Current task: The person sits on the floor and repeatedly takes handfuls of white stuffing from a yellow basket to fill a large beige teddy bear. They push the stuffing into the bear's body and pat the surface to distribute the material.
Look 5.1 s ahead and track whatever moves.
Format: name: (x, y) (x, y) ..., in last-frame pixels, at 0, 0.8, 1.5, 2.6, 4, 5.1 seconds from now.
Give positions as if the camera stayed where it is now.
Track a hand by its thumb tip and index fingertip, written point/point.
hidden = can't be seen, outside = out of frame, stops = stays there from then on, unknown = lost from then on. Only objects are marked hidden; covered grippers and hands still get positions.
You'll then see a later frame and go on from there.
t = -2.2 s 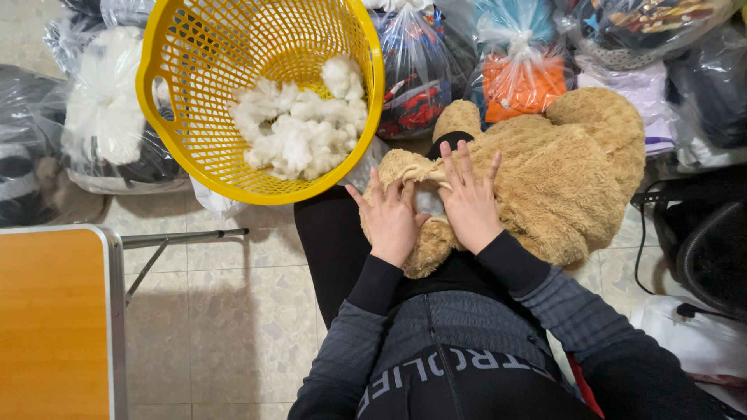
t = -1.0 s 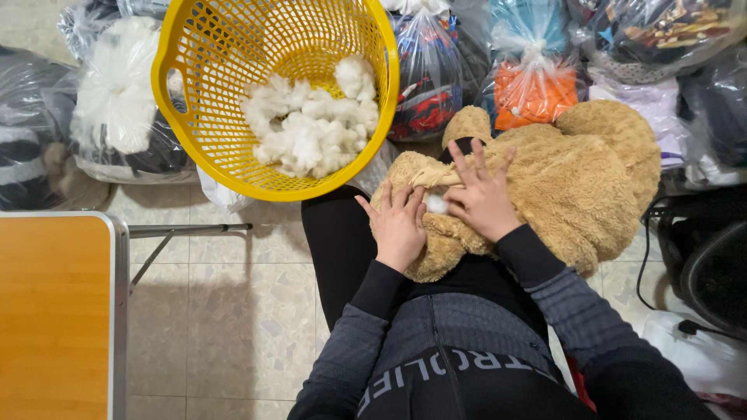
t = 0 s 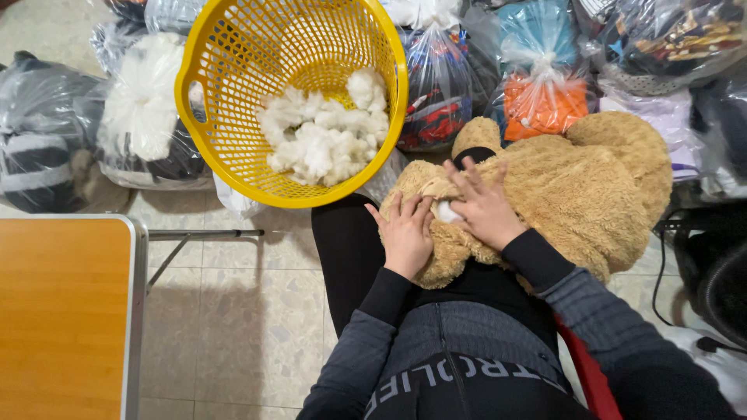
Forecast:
white stuffing clump: (447, 211) (459, 208) (456, 219) (275, 147) hidden hidden
left hand: (429, 217)/(430, 199) (424, 216)/(427, 197) (450, 229)/(458, 205) (302, 165)/(262, 162) (408, 210)/(389, 192) (427, 207)/(416, 209)
right hand: (451, 220)/(457, 211) (472, 209)/(470, 205) (462, 227)/(466, 220) (456, 244)/(467, 230) (474, 211)/(473, 217) (450, 227)/(460, 222)

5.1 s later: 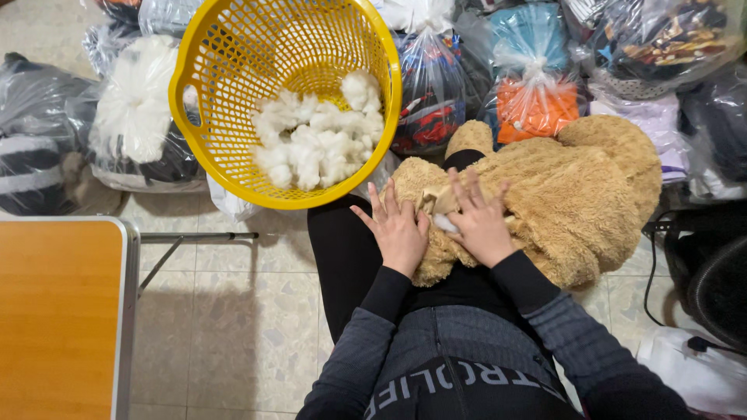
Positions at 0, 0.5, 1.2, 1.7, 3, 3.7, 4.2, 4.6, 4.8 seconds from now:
beige teddy bear: (542, 201) (542, 200) (547, 199) (543, 204) (532, 207) (511, 208) (527, 209) (540, 208) (538, 207)
white stuffing clump: (446, 223) (471, 207) (449, 203) (348, 152) hidden hidden hidden hidden hidden
left hand: (422, 212)/(411, 213) (424, 212)/(413, 206) (429, 206)/(430, 193) (334, 165)/(329, 159) (418, 214)/(411, 219) (407, 206)/(400, 208) (408, 209)/(401, 211) (410, 209)/(404, 216) (410, 209)/(403, 218)
right hand: (446, 231)/(455, 226) (481, 214)/(488, 201) (468, 215)/(464, 203) (444, 201)/(449, 188) (427, 224)/(432, 224) (442, 228)/(443, 225) (421, 216)/(419, 198) (446, 223)/(442, 226) (464, 225)/(458, 226)

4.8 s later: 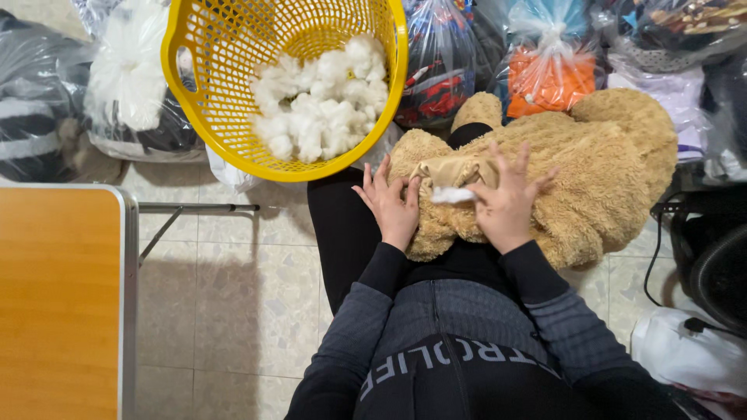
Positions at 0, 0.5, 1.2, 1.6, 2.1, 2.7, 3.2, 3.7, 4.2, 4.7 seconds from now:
beige teddy bear: (553, 177) (574, 182) (577, 190) (550, 186) (527, 174) (570, 176) (569, 170) (568, 174) stops
left hand: (419, 180)/(411, 189) (467, 207)/(464, 188) (330, 123)/(307, 111) (374, 135)/(345, 117) (432, 164)/(435, 154) (427, 189)/(426, 180) (427, 196)/(430, 186) (459, 202)/(431, 191) (441, 196)/(435, 194) (439, 197)/(434, 197)
right hand: (475, 197)/(468, 197) (470, 204)/(471, 197) (480, 206)/(485, 201) (476, 206)/(477, 192) (458, 204)/(461, 193) (462, 210)/(470, 210) (460, 212)/(467, 217) (461, 202)/(471, 196) (459, 193)/(466, 197) (461, 194)/(463, 199)

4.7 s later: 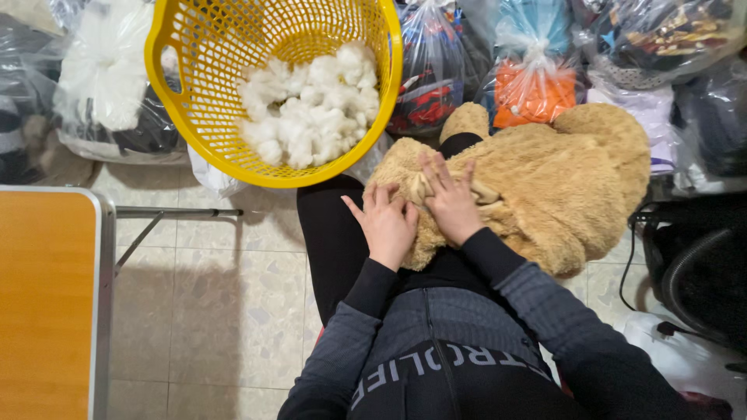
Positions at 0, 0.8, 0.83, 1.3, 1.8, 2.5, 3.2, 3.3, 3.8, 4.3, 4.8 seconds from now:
beige teddy bear: (530, 189) (533, 187) (534, 188) (535, 192) (533, 192) (536, 194) (534, 194) (533, 193) (542, 190) (543, 188) (550, 191)
white stuffing clump: hidden (462, 204) (460, 204) (433, 188) hidden hidden hidden hidden hidden hidden hidden
white stuffing clump: hidden hidden hidden hidden hidden hidden hidden hidden (455, 198) (467, 188) (464, 201)
left hand: (410, 206)/(404, 205) (441, 209)/(430, 185) (445, 212)/(435, 185) (423, 196)/(421, 187) (338, 143)/(302, 125) (410, 192)/(403, 186) (410, 191)/(404, 195) (409, 189)/(404, 188) (409, 192)/(406, 186) (409, 191)/(405, 176) (448, 206)/(458, 195)
right hand: (430, 202)/(432, 208) (483, 205)/(476, 207) (481, 203)/(475, 207) (471, 192)/(475, 185) (442, 208)/(449, 206) (435, 193)/(441, 201) (439, 190)/(440, 180) (443, 191)/(442, 189) (467, 202)/(468, 208) (494, 196)/(488, 201) (480, 207)/(478, 208)

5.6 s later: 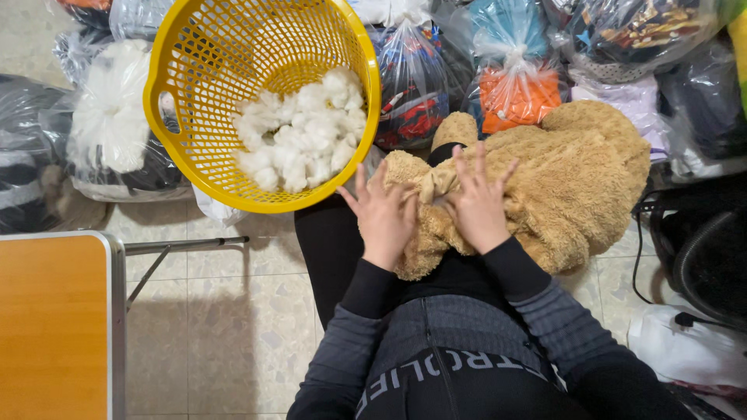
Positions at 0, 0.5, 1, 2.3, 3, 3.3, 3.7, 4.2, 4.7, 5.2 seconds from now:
beige teddy bear: (529, 189) (525, 189) (526, 188) (512, 191) (512, 191) (524, 199) stops
white stuffing clump: hidden hidden (443, 206) (344, 162) hidden hidden hidden hidden hidden hidden
left hand: (415, 198)/(411, 189) (416, 213)/(409, 192) (417, 210)/(411, 185) (337, 174)/(331, 176) (337, 186)/(315, 170) (396, 193)/(384, 172) (415, 203)/(408, 184) (417, 209)/(411, 192) (410, 210)/(405, 202) (408, 209)/(404, 204)
right hand: (439, 204)/(449, 208) (445, 215)/(451, 220) (458, 209)/(456, 214) (358, 155)/(356, 147) (425, 149)/(428, 139) (459, 205)/(456, 202) (448, 207)/(445, 206) (432, 203)/(438, 205) (428, 202)/(433, 203) (425, 199)/(431, 203)

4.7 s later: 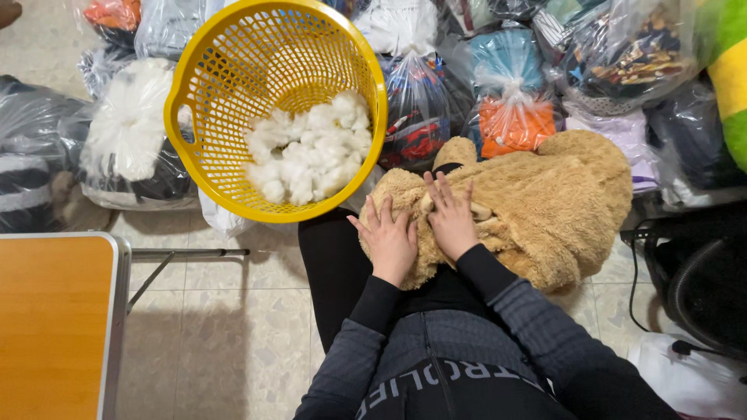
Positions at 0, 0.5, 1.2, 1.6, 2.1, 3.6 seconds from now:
white stuffing clump: hidden hidden (450, 210) (445, 204) (402, 177) hidden
left hand: (414, 225)/(408, 216) (411, 224)/(408, 218) (404, 218)/(400, 208) (441, 220)/(440, 188) (390, 187)/(390, 177) (395, 216)/(395, 205)
right hand: (431, 218)/(436, 219) (428, 216)/(434, 220) (462, 214)/(462, 211) (460, 207)/(457, 207) (406, 188)/(407, 181) (433, 231)/(439, 220)

